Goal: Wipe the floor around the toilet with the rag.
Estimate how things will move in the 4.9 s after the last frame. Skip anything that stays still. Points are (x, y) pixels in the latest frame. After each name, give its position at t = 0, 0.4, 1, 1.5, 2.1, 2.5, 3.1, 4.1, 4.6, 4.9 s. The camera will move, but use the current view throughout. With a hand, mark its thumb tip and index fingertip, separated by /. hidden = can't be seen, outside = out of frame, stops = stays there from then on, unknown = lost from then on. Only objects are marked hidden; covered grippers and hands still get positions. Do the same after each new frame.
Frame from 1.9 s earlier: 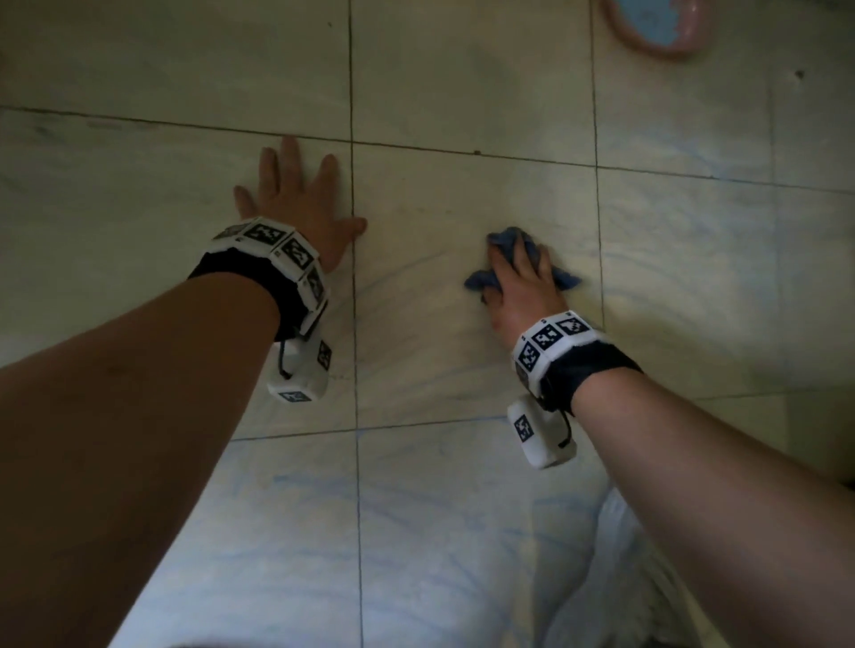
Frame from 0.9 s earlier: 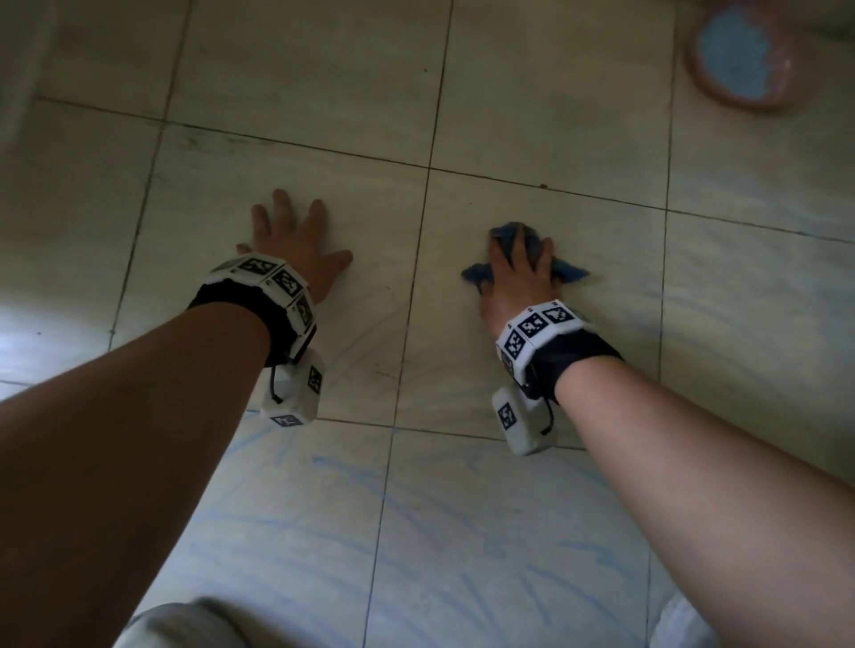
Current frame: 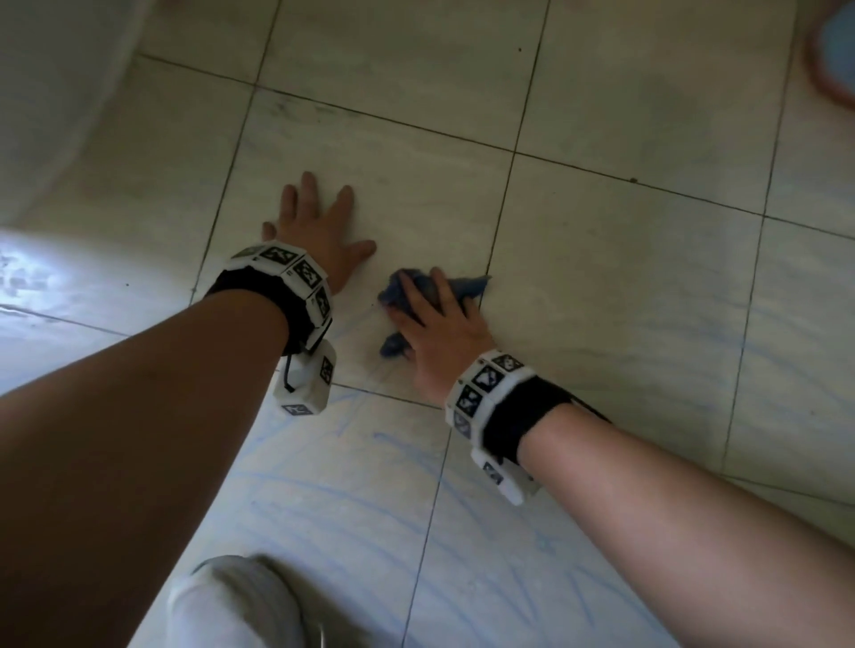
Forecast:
blue rag: (425, 302) (476, 251) (592, 261) (789, 288) (766, 305) (621, 298) (686, 300) (819, 211) (833, 198) (793, 222)
left hand: (371, 241)/(343, 184) (373, 241)/(346, 187) (473, 233)/(448, 183) (584, 234)/(564, 184) (581, 241)/(567, 183) (574, 244)/(561, 186) (609, 244)/(599, 181) (705, 244)/(672, 156) stops
right hand: (404, 340)/(384, 293) (443, 287)/(443, 233) (559, 282)/(558, 236) (743, 293)/(769, 258) (718, 308)/(744, 270) (589, 318)/(597, 268) (644, 314)/(660, 265) (773, 221)/(791, 180) (783, 211)/(807, 170) (751, 228)/(775, 195)

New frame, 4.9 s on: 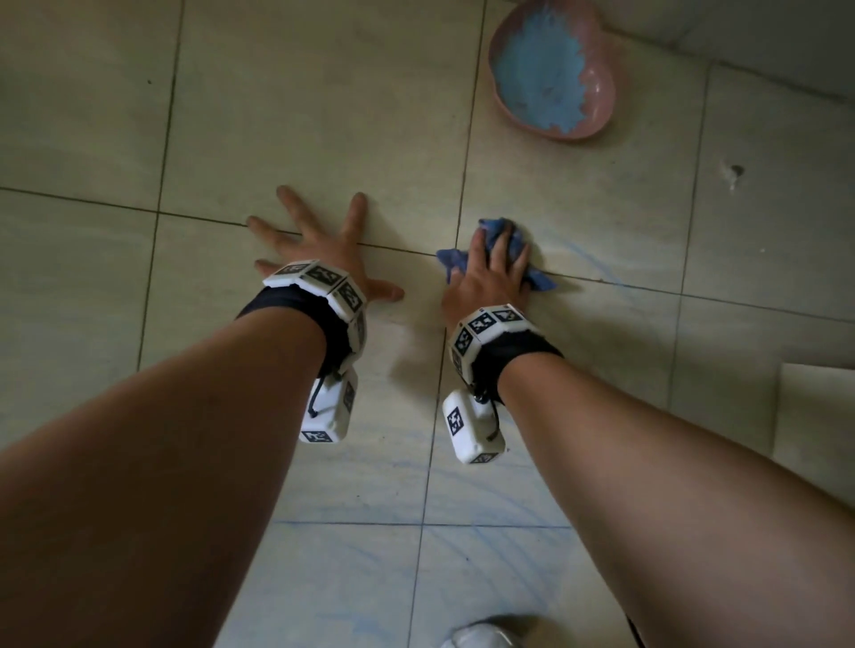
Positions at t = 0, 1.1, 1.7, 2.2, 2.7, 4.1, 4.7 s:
blue rag: (496, 257) (489, 307) (464, 345) (482, 334) (537, 384) (511, 315) (570, 276)
left hand: (402, 294)/(362, 197) (416, 281)/(369, 188) (416, 281)/(372, 190) (343, 295)/(327, 223) (345, 292)/(326, 225) (392, 273)/(371, 209) (482, 290)/(458, 212)
right hand: (456, 266)/(483, 227) (451, 319)/(475, 275) (422, 367)/(441, 309) (435, 344)/(466, 299) (494, 383)/(528, 346) (470, 327)/(492, 277) (531, 278)/(552, 241)

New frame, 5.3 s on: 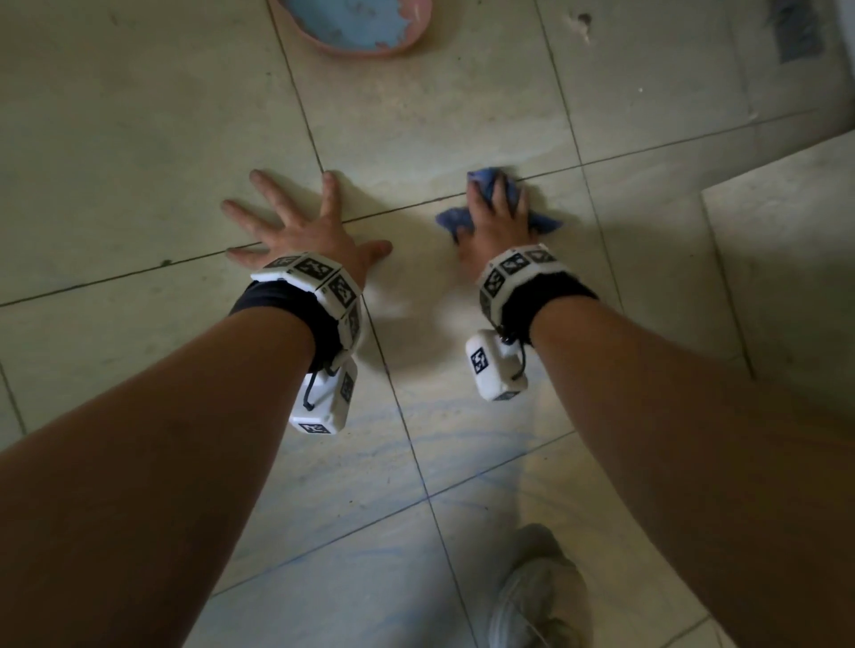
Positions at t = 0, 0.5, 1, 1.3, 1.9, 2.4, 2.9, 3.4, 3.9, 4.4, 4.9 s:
blue rag: (496, 207) (491, 246) (533, 288) (555, 281) (524, 288) (452, 275) (392, 281) (463, 367) (471, 349) (605, 393) (553, 387)
left hand: (391, 241)/(332, 171) (389, 241)/(332, 172) (391, 242)/(332, 172) (387, 253)/(331, 177) (358, 284)/(334, 206) (306, 286)/(288, 212) (298, 297)/(278, 223) (396, 315)/(378, 253) (396, 315)/(379, 249) (390, 334)/(370, 264) (346, 355)/(324, 284)
right hand: (456, 229)/(471, 180) (454, 266)/(471, 213) (489, 303)/(515, 256) (517, 291)/(540, 246) (476, 289)/(513, 255) (414, 296)/(425, 245) (351, 306)/(362, 250) (426, 377)/(444, 331) (429, 364)/(445, 313) (572, 386)/(587, 363) (518, 390)/(543, 352)

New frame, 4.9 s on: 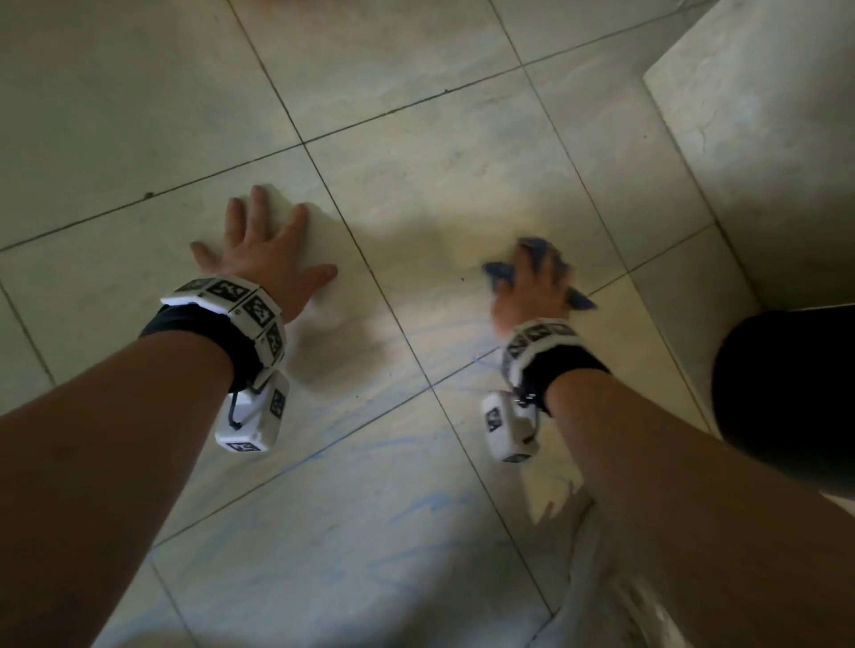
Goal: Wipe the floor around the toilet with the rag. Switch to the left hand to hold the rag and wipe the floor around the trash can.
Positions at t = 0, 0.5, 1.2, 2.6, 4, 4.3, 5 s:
blue rag: (536, 274) (378, 294) (483, 290) (353, 294) (362, 252) (417, 248) (370, 252)
left hand: (331, 265)/(301, 204) (286, 285)/(257, 221) (257, 304)/(223, 240) (359, 320)/(335, 247) (411, 254)/(390, 203) (451, 259)/(434, 208) (401, 267)/(382, 218)
right hand: (503, 282)/(521, 246) (337, 319)/(352, 269) (446, 305)/(467, 264) (438, 243)/(443, 217) (529, 307)/(536, 265) (524, 311)/(533, 266) (531, 318)/(559, 267)

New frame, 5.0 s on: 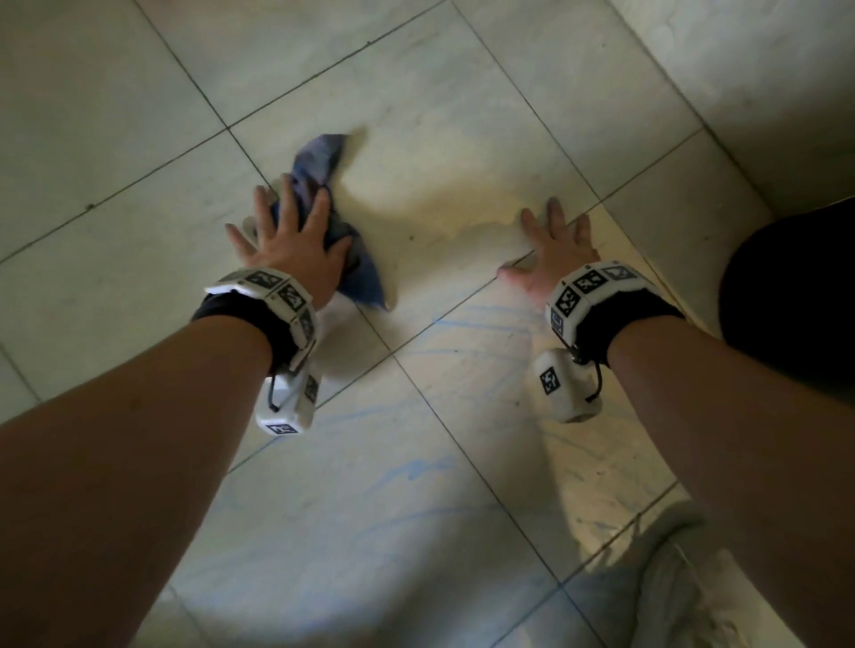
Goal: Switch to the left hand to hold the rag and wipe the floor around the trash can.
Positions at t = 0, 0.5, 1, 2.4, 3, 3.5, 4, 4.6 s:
blue rag: (314, 227) (387, 276) (208, 296) (210, 312) (259, 304) (343, 324) (163, 387) (259, 381)
left hand: (346, 237)/(321, 190) (430, 291)/(396, 229) (248, 296)/(190, 269) (239, 309)/(211, 275) (292, 315)/(265, 267) (381, 330)/(366, 282) (194, 376)/(148, 353) (295, 365)/(259, 328)
right hand: (499, 270)/(524, 210) (491, 267)/(522, 213) (409, 283)/(434, 222) (411, 284)/(434, 224) (409, 283)/(433, 224) (412, 280)/(429, 221) (345, 307)/(332, 259) (328, 310)/(311, 265)

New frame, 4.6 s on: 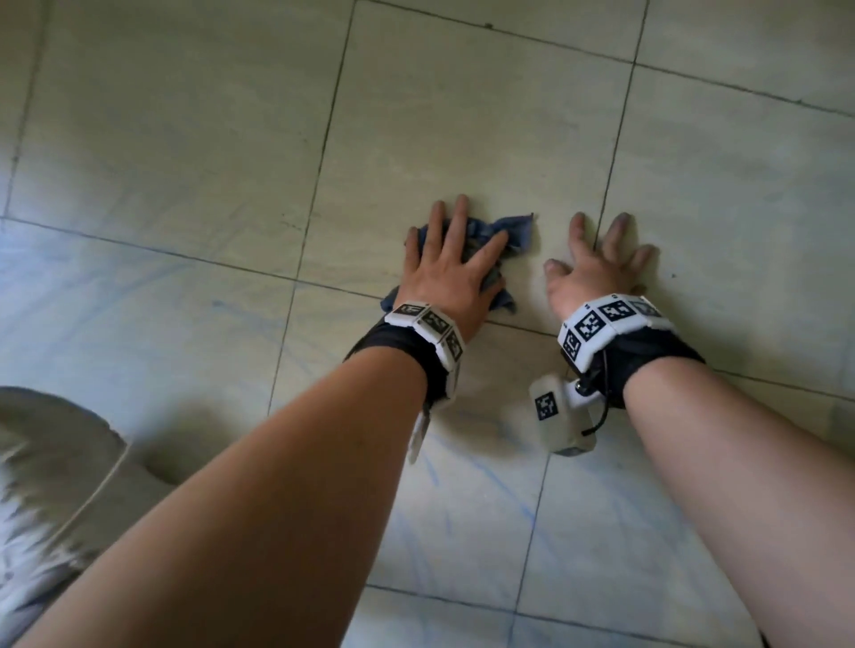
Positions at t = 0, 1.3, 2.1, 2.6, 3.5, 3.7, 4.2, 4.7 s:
blue rag: (461, 261) (244, 222) (340, 230) (512, 320) (512, 317) (513, 316) (521, 313) (509, 302)
left hand: (499, 276)/(499, 225) (281, 223)/(244, 185) (374, 243)/(347, 195) (551, 339)/(536, 275) (567, 361)/(548, 285) (568, 364)/(548, 285) (570, 362)/(549, 276) (550, 355)/(544, 279)
right hand: (558, 262)/(576, 218) (550, 258)/(573, 212) (549, 262)/(575, 214) (602, 299)/(634, 244) (597, 294)/(630, 240) (602, 304)/(641, 251) (604, 301)/(653, 252) (632, 399)/(656, 371)

